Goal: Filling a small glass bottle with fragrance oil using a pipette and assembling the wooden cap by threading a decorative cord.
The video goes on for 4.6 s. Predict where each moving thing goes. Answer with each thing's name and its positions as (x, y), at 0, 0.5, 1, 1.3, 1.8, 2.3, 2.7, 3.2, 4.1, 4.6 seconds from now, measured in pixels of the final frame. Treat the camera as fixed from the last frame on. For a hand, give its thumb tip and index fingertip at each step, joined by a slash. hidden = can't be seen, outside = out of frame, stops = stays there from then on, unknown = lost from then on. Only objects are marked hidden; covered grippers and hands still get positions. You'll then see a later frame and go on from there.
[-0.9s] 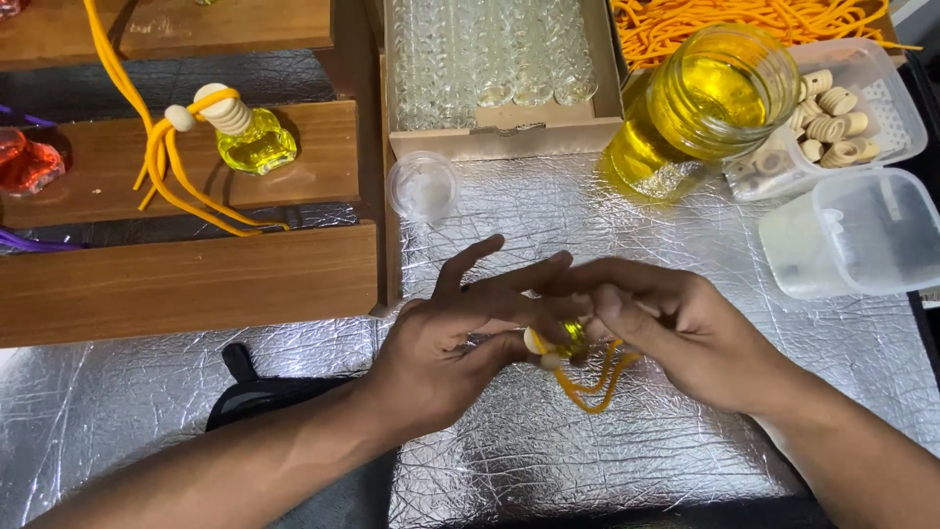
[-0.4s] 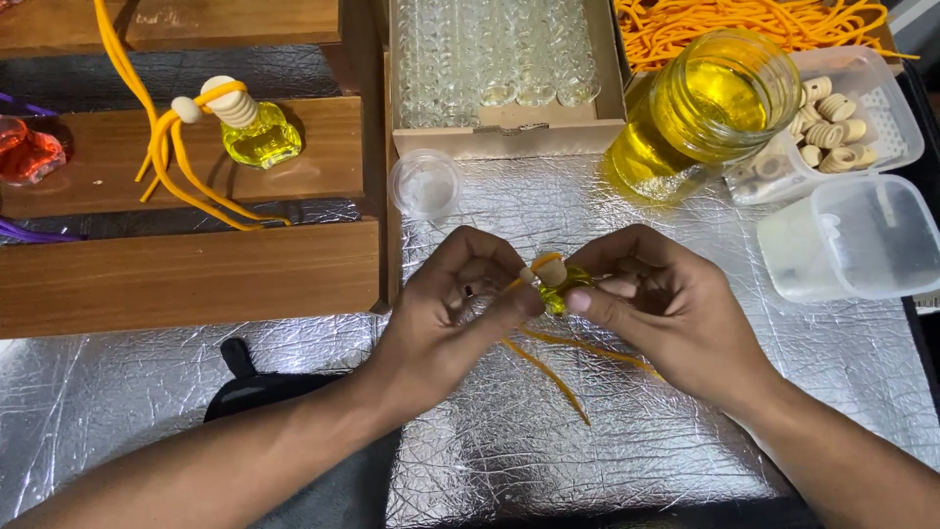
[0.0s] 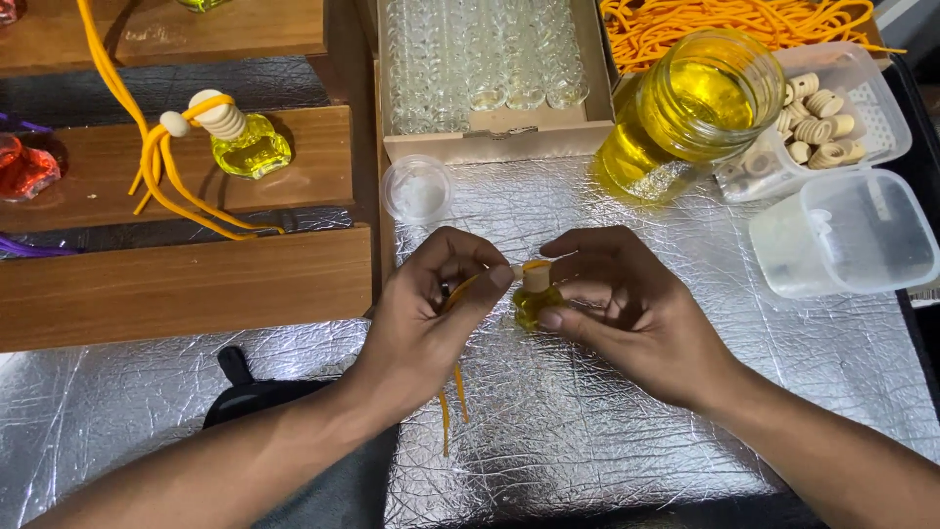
small glass bottle of yellow oil with wooden cap and orange cord: (536, 297) (528, 306) (535, 304) (546, 309) (545, 316) (542, 303) (541, 307) (540, 303) (563, 242) (553, 236)
left hand: (507, 276)/(504, 275) (514, 286)/(517, 294) (517, 293)/(519, 297) (527, 305)/(531, 311) (530, 312)/(539, 322) (529, 306)/(524, 289) (519, 305)/(526, 298) (520, 301)/(515, 291) (494, 275)/(506, 218) (496, 325)/(514, 322)
right hand: (548, 326)/(553, 253) (560, 300)/(537, 280) (565, 292)/(539, 282) (559, 299)/(542, 292) (554, 305)/(547, 307) (550, 318)/(535, 283) (555, 324)/(540, 285) (560, 313)/(548, 276) (581, 255)/(576, 212) (571, 245)/(569, 216)

